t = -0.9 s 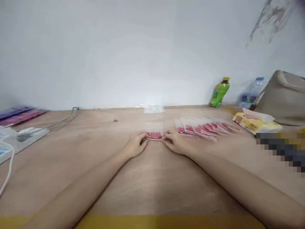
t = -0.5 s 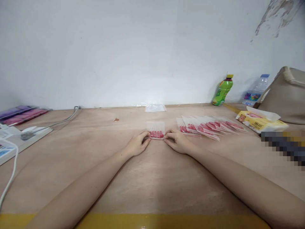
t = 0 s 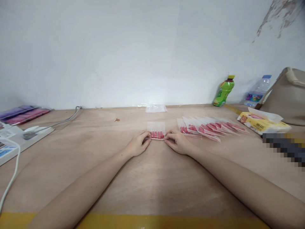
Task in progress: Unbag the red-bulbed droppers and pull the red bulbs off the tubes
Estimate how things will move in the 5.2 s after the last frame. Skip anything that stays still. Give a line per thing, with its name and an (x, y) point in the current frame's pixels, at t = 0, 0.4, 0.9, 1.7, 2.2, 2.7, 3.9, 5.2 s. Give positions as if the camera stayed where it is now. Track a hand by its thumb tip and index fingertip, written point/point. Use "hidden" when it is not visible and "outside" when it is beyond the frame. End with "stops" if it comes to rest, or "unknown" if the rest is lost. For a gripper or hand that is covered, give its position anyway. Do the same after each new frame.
clear zip bag: (156, 131) (156, 131) (155, 131) (155, 131) (155, 131) (152, 135) (152, 139) (143, 131)
three red-bulbed droppers: hidden hidden hidden hidden hidden hidden (156, 139) (174, 121)
left hand: (150, 139)/(151, 140) (154, 140)/(154, 141) (154, 138)/(155, 140) (154, 139)/(156, 140) (154, 138)/(156, 141) (147, 133)/(147, 135) (153, 143)/(153, 134) (145, 136)/(141, 128)
right hand: (166, 141)/(165, 142) (163, 142)/(161, 141) (162, 141)/(160, 139) (164, 139)/(159, 138) (158, 139)/(156, 142) (156, 145)/(155, 146) (157, 146)/(155, 139) (173, 122)/(171, 119)

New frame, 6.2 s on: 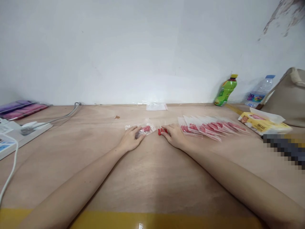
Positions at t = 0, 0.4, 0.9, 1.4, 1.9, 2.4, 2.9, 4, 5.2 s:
clear zip bag: (143, 130) (144, 131) (144, 130) (143, 131) (133, 133) (133, 132) (111, 129) (107, 129) (107, 129)
clear zip bag: (183, 125) (183, 125) (183, 125) (183, 125) (183, 125) (183, 125) hidden (180, 113) (148, 151)
pair of red-bulbed droppers: (146, 129) (147, 132) (146, 132) (150, 129) (163, 113) (153, 128) stops
left hand: (145, 134)/(142, 128) (142, 134)/(144, 130) (143, 136)/(143, 129) (142, 137)/(143, 130) (133, 131)/(129, 134) (136, 133)/(138, 128) (118, 129)/(117, 125) (143, 133)/(142, 124) (160, 155)/(167, 146)
right hand: (162, 132)/(161, 128) (155, 129)/(153, 130) (149, 135)/(150, 133) (149, 134)/(148, 132) (166, 113)/(164, 110) (152, 134)/(148, 133) (173, 125)/(175, 121) (194, 105)/(194, 108) (166, 153)/(164, 152)

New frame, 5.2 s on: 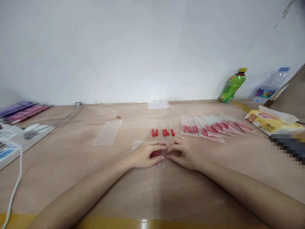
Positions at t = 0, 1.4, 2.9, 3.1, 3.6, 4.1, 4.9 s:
clear zip bag: (150, 154) (148, 155) (165, 156) (163, 153) stops
left hand: (163, 158)/(169, 149) (150, 144)/(155, 148) (158, 151)/(161, 147) (158, 154)/(159, 149) (159, 148)/(159, 144) (160, 154)/(160, 146) (156, 147)/(157, 143)
right hand: (169, 156)/(167, 154) (165, 150)/(164, 153) (168, 159)/(163, 149) (167, 156)/(162, 148) (169, 153)/(163, 148) (169, 154)/(161, 148) (168, 153)/(161, 145)

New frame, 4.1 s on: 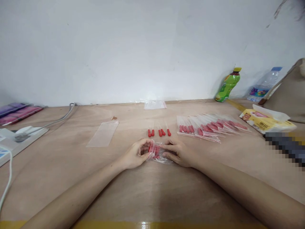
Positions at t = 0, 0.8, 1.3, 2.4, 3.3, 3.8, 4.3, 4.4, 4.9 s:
three red-bulbed droppers: (153, 149) (150, 146) (147, 149) (132, 128) (140, 131) (140, 131) (143, 131) stops
left hand: (156, 155)/(156, 146) (152, 148)/(154, 144) (153, 153)/(156, 148) (133, 132)/(136, 130) (141, 135)/(144, 130) (137, 134)/(139, 130) (143, 135)/(143, 130) (141, 136)/(141, 134) (152, 163)/(158, 156)

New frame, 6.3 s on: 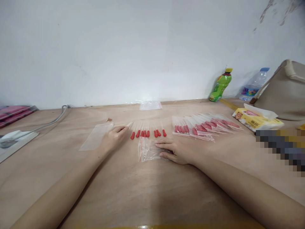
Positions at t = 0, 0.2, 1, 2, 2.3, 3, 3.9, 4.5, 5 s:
clear zip bag: (152, 150) (152, 150) (153, 152) (158, 157) (153, 156) (101, 132) (98, 133) stops
clear zip bag: (180, 125) (180, 125) (180, 125) (180, 125) (180, 124) (181, 127) (171, 157) (168, 157) (166, 159)
pair of red-bulbed droppers: (125, 129) (128, 132) (130, 133) stops
left hand: (123, 133)/(129, 129) (127, 136)/(132, 132) (130, 138)/(132, 130) (145, 154)/(143, 148) (143, 154)/(141, 147) (94, 134)/(90, 132) (158, 154)/(154, 143) (158, 154)/(150, 139) (154, 154)/(148, 139)
right hand: (162, 155)/(155, 146) (161, 155)/(155, 146) (164, 161)/(155, 146) (184, 136)/(180, 132) (186, 133)/(184, 132) (183, 131)/(187, 135) (168, 168)/(159, 150) (158, 153)/(154, 143) (155, 147)/(149, 150)

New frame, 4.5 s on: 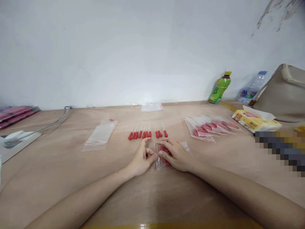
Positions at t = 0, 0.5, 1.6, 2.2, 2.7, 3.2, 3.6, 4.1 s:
clear zip bag: (171, 156) (169, 158) (167, 158) (168, 158) (169, 159) (166, 157) (165, 155) (163, 152)
left hand: (160, 154)/(151, 140) (157, 154)/(150, 139) (153, 154)/(151, 142) (152, 152)/(156, 152) (151, 155)/(156, 159) (147, 157)/(153, 157) (151, 150)/(156, 149) (158, 154)/(157, 144)
right hand: (160, 153)/(156, 143) (157, 147)/(151, 150) (158, 149)/(155, 152) (159, 147)/(156, 149) (158, 148)/(157, 153) (164, 147)/(158, 147) (169, 156)/(166, 145) (168, 153)/(164, 145)

